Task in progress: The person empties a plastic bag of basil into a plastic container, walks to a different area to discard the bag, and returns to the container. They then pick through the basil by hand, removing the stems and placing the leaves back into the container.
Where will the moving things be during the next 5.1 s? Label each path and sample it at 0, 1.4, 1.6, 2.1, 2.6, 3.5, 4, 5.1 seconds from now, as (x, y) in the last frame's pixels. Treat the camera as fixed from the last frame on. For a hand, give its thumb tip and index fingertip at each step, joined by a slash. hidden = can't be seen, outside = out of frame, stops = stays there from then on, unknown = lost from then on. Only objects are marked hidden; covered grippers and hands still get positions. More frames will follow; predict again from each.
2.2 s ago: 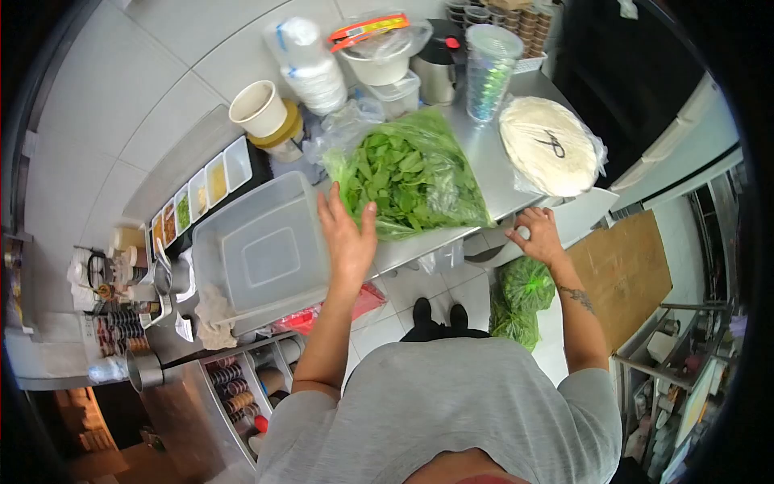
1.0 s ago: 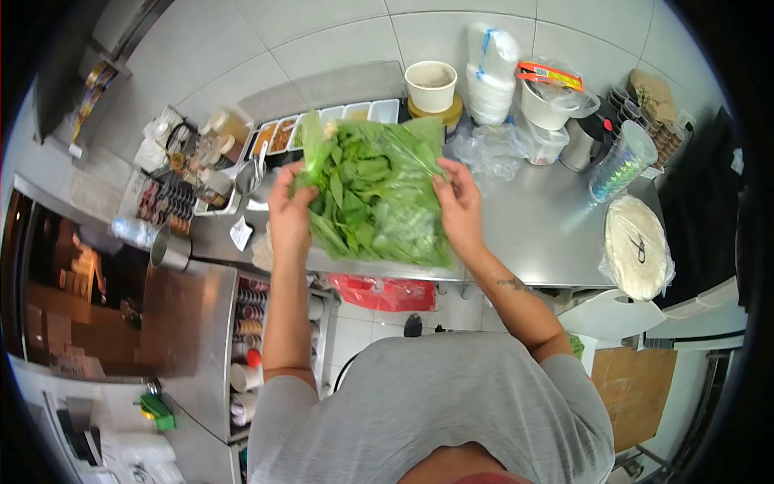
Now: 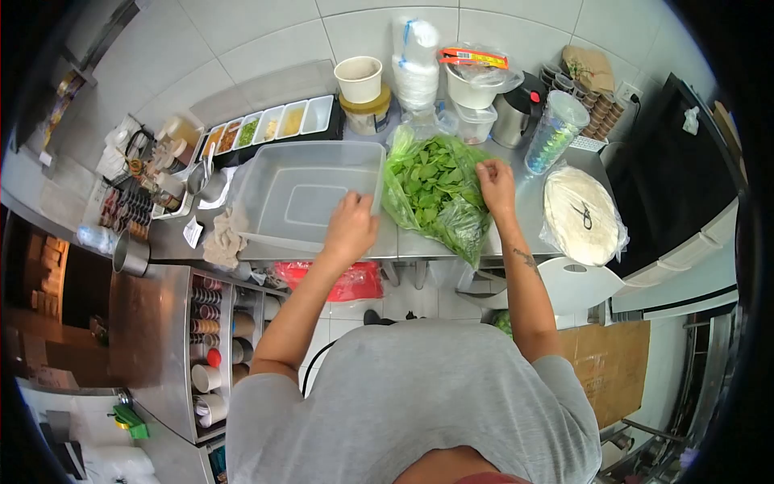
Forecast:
green plastic bag: (438, 191) (452, 192) (452, 190) (365, 127) (304, 191) (331, 173) (323, 170) (317, 148)
pile of basil leaves: (435, 184) (454, 192) (454, 192) (364, 127) (307, 199) (325, 196) (311, 183) (282, 195)
left hand: (377, 220)/(373, 199) (434, 184)/(449, 161) (432, 184)/(450, 171) (326, 135)/(344, 115) (284, 210)/(295, 200) (303, 165)/(302, 157) (288, 184)/(280, 176) (269, 160)/(273, 155)
right hand: (478, 165)/(486, 164) (489, 159)/(486, 143) (497, 155)/(492, 145) (406, 77)/(404, 59) (313, 144)/(318, 132) (340, 116)/(338, 123) (316, 127)/(327, 113) (341, 109)/(334, 111)

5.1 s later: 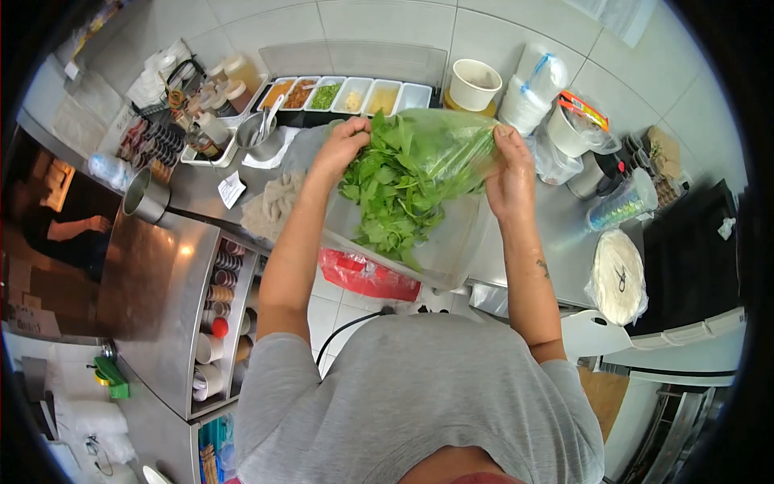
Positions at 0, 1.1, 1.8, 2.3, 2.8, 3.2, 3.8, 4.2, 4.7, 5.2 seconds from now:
green plastic bag: (441, 151) (443, 169) (488, 159) (548, 254) outside outside outside outside (645, 456) (681, 423)
pile of basil leaves: (393, 191) (412, 199) stops
left hand: (368, 139)/(373, 135) (417, 144)/(410, 134) (518, 147)/(515, 133) (516, 238)/(520, 198) (571, 482)/outside outside outside (630, 479)/(628, 479) (647, 433)/(648, 432) (656, 403)/(658, 400)
right hand: (500, 130)/(490, 127) (457, 148)/(459, 137) (469, 169)/(494, 109) (564, 269)/(564, 235) outside outside outside outside (652, 454)/(653, 452) (686, 426)/(686, 425)

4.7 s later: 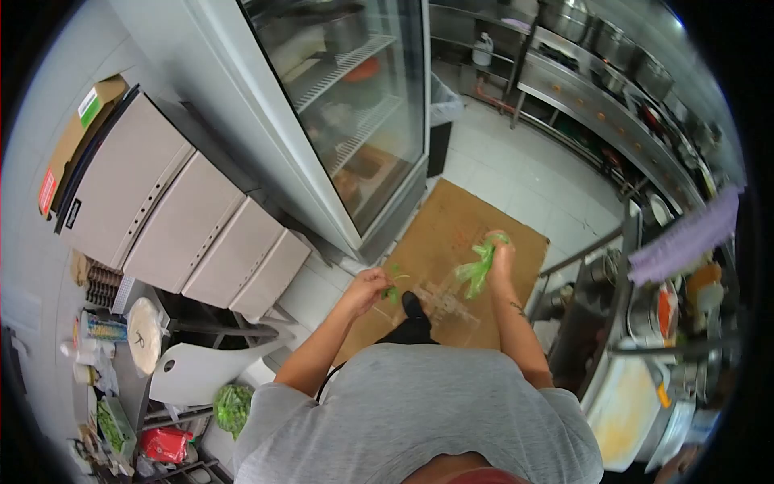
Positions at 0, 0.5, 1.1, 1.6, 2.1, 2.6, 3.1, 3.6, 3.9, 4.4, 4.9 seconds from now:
green plastic bag: (481, 263) (504, 119) (423, 78) hidden hidden hidden hidden hidden hidden hidden hidden
left hand: (389, 282)/(384, 282) (385, 220)/(384, 214) (439, 259)/(434, 261) (460, 362)/(452, 362) (382, 419)/(360, 420) outside outside outside outside outside unknown
right hand: (493, 239)/(488, 236) (515, 104)/(516, 105) (418, 61)/(417, 73) (431, 151)/(433, 150) (373, 404)/(376, 404) outside outside (196, 481)/(191, 479) (135, 465)/(131, 463) (118, 438)/(118, 436) (115, 430)/(115, 430)

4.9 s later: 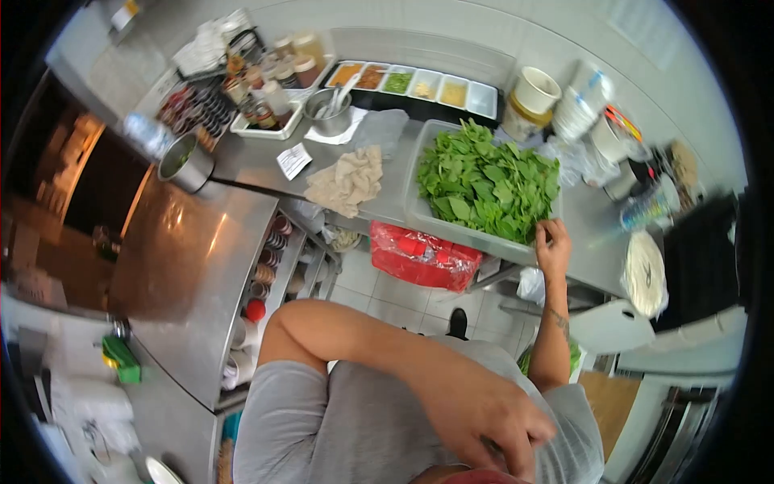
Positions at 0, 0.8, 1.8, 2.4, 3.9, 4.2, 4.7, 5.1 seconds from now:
pile of basil leaves: (486, 181) (486, 181) (486, 181) (486, 181) (486, 181) (481, 185) (475, 190) (469, 199)
left hand: (484, 480)/(515, 483) (633, 360)/(637, 357) (482, 156)/(480, 153) (495, 151)/(496, 161) (454, 184)/(455, 168) (466, 197)/(463, 182) (465, 136)/(466, 120) (457, 142)/(460, 119)
right hand: (540, 228)/(539, 226) (493, 127)/(488, 121) (506, 137)/(507, 138) (518, 137)/(516, 130) (531, 229)/(532, 223) (514, 209)/(506, 184) (539, 170)/(535, 148) (523, 157)/(523, 156)

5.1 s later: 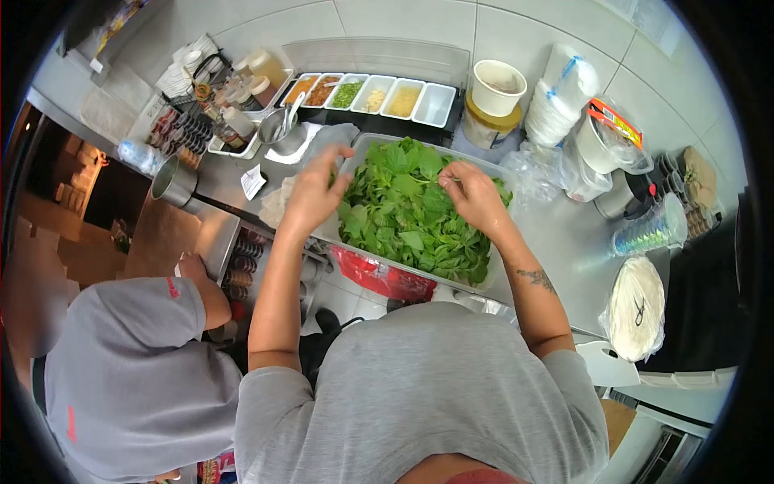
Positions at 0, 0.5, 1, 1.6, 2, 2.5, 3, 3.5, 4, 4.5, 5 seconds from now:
basil sprig with long stem: (417, 177) (439, 189) (454, 192) (448, 198) (429, 188) (421, 181) (395, 181) (405, 191) (406, 193) (412, 187) (421, 188)
left hand: (348, 177)/(352, 150) (423, 188)/(431, 178) (440, 190)/(444, 185) (419, 177)/(422, 178) (369, 140)/(375, 135) (415, 176)/(418, 167) (317, 149)/(320, 148) (182, 285)/(176, 280) (228, 235)/(217, 232) (418, 195)/(408, 177) (186, 305)/(181, 308)
right hand: (444, 181)/(447, 180) (459, 187)/(463, 185) (473, 197)/(477, 192) (472, 205)/(475, 200) (457, 183)/(455, 179) (439, 176)/(436, 169) (423, 174)/(421, 170) (432, 184)/(422, 177) (422, 192)/(416, 180) (422, 186)/(419, 178) (434, 188)/(435, 184)

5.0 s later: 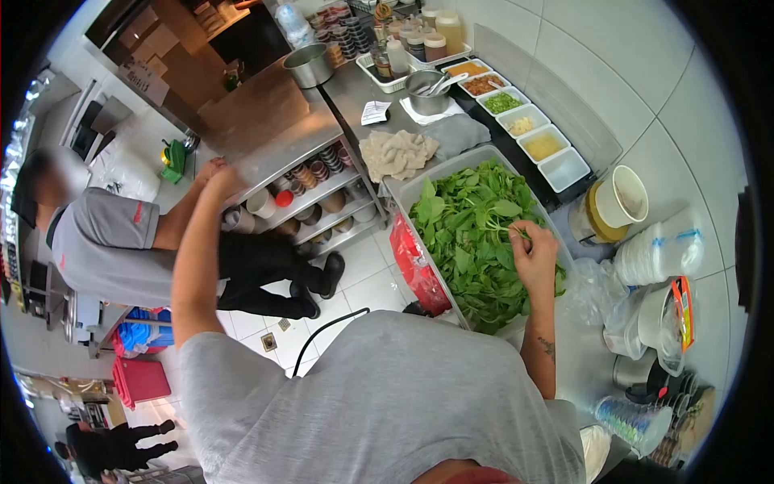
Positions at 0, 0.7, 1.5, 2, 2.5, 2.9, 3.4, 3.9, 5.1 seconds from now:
basil sprig with long stem: (502, 226) (508, 223) (512, 239) (512, 233) (511, 216) (504, 223) (503, 225) (488, 228) (490, 205)
left hand: (248, 167)/(241, 166) (201, 167)/(200, 167) (510, 253)/(520, 208) (202, 227)/(201, 229) (268, 166)/(271, 162) (491, 224)/(506, 212) (491, 229)/(496, 222) (481, 193)/(478, 188) (477, 225)/(480, 215)
right hand: (512, 235)/(515, 233) (515, 232)/(517, 230) (510, 242)/(515, 238) (520, 241)/(523, 238) (511, 229)/(515, 226) (504, 236)/(507, 231) (503, 232)/(507, 228) (491, 233)/(492, 229) (489, 218)/(495, 217)

